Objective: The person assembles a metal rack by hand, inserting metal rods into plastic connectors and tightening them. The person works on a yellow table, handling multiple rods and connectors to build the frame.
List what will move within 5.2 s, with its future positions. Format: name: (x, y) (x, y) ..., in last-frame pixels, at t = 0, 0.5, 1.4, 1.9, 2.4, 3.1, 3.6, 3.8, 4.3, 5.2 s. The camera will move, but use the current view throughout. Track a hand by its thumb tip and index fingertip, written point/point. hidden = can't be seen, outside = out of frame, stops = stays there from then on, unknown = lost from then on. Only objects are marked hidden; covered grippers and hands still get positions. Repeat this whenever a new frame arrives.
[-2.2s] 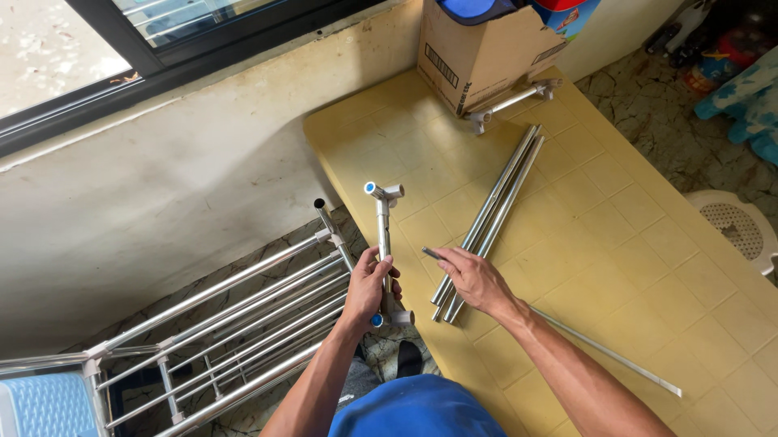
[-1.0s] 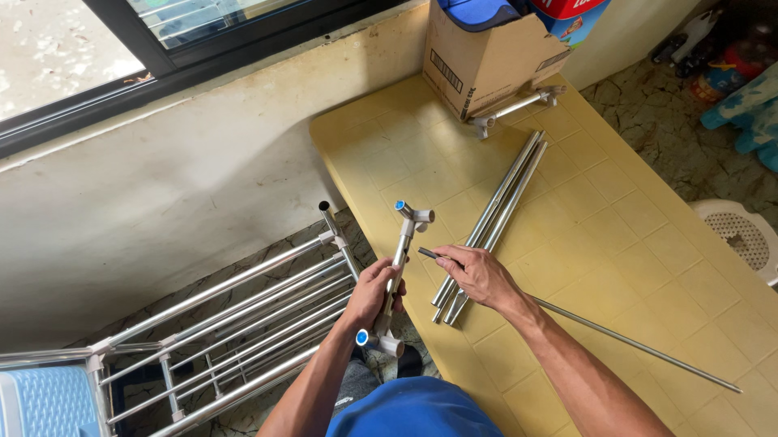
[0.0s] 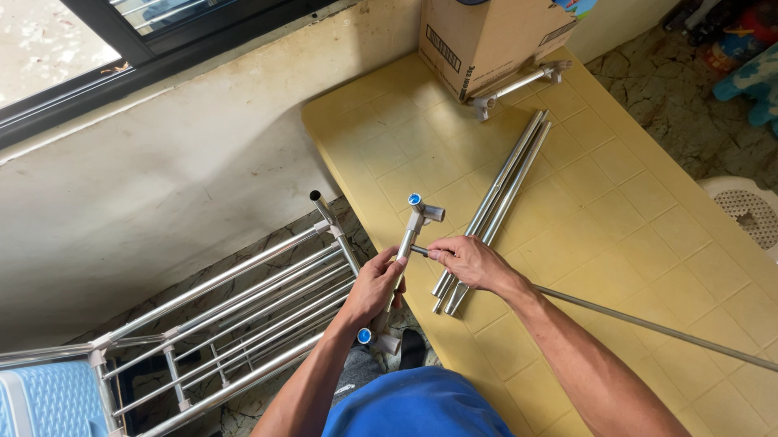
thin metal rod: (596, 308) (592, 295) (589, 300) (573, 297) (582, 291) (580, 295) (590, 282) (590, 279) (586, 286) (576, 279)

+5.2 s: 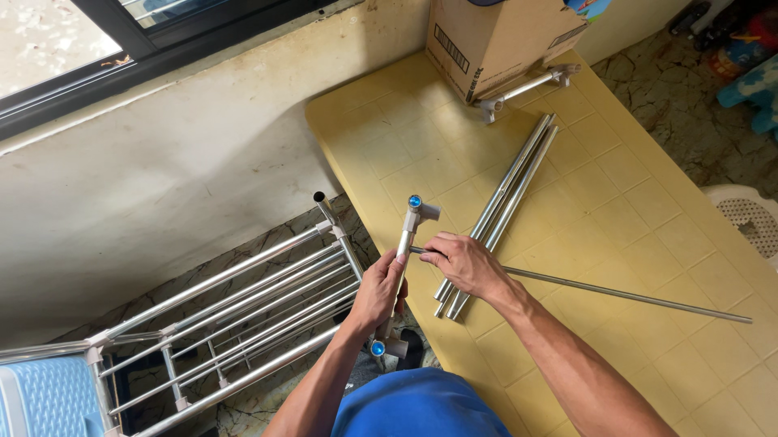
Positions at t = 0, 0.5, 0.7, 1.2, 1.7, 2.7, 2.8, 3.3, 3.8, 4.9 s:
thin metal rod: (581, 284) (574, 285) (576, 282) (572, 288) (578, 287) (571, 292) (570, 293) (569, 288) (580, 287) (585, 258)

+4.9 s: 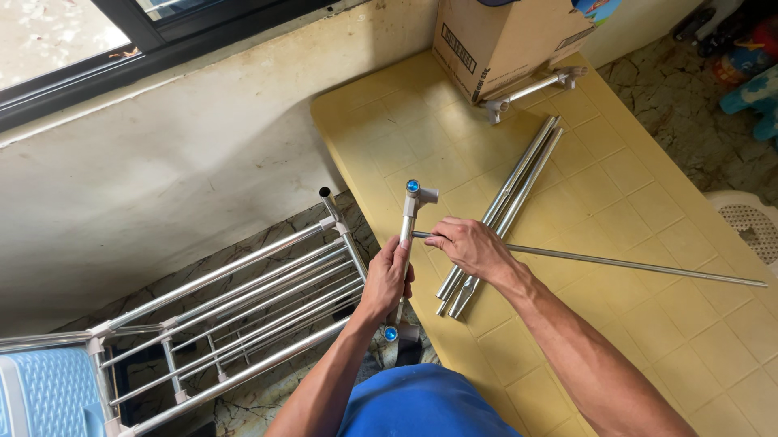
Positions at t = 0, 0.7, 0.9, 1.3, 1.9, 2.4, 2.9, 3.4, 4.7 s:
thin metal rod: (590, 259) (592, 257) (592, 263) (592, 263) (584, 264) (572, 273) (578, 270) (574, 266) (578, 249)
left hand: (406, 241)/(414, 241) (406, 243)/(413, 244) (406, 243)/(413, 245) (405, 243)/(414, 246) (407, 244)/(413, 245) (409, 245)/(415, 245) (411, 245)/(416, 255) (409, 245)/(415, 245) (403, 244)/(412, 257)

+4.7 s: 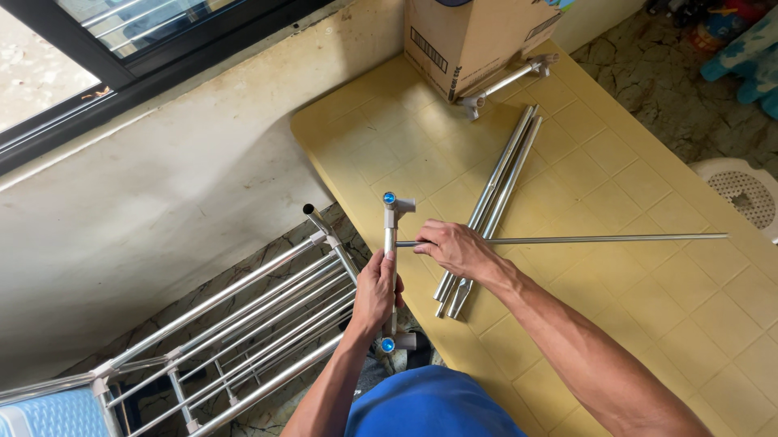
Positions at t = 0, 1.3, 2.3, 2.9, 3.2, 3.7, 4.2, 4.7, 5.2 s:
thin metal rod: (563, 239) (552, 266) (562, 255) (561, 264) (554, 255) (539, 249) (543, 252) (549, 242) (542, 244)

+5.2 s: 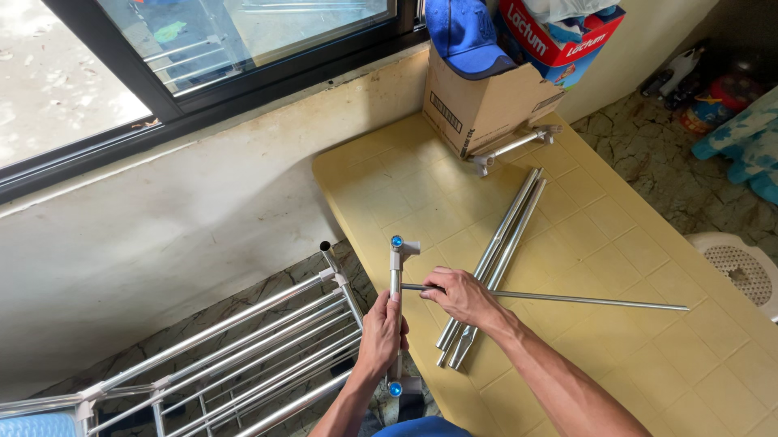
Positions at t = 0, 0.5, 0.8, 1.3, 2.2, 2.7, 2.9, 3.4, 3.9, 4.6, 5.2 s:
thin metal rod: (545, 297) (545, 292) (546, 295) (533, 298) (526, 302) (521, 302) (520, 299) (522, 302) (520, 296) (515, 288) (515, 288)
left hand: (396, 293)/(406, 302) (393, 293)/(403, 303) (391, 294)/(403, 301) (393, 293)/(402, 304) (392, 293)/(402, 297) (393, 294)/(402, 295) (395, 294)/(402, 293) (395, 294)/(402, 294) (394, 293)/(403, 297) (394, 297)/(390, 285) (394, 296)/(391, 287)

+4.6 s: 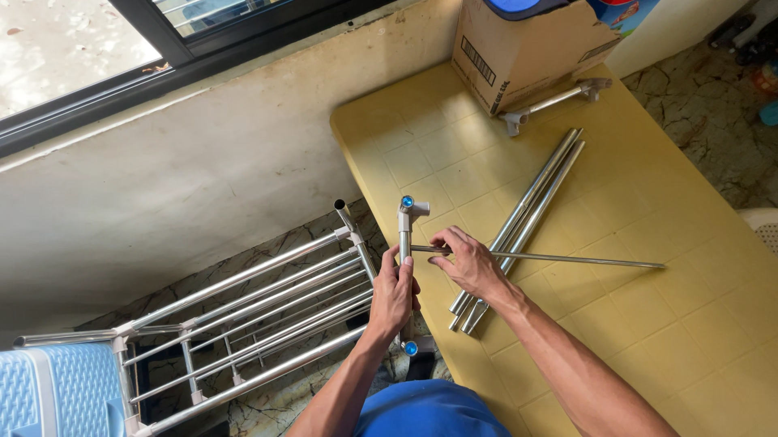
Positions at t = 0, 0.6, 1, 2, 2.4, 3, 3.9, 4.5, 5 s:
right hand: (431, 261)/(435, 242) (435, 256)/(440, 246) (433, 261)/(438, 244) (434, 258)/(439, 246) (434, 260)/(441, 232) (453, 328)/(455, 321) (451, 331)/(451, 328) (456, 327)/(448, 324) (446, 343)/(435, 334)

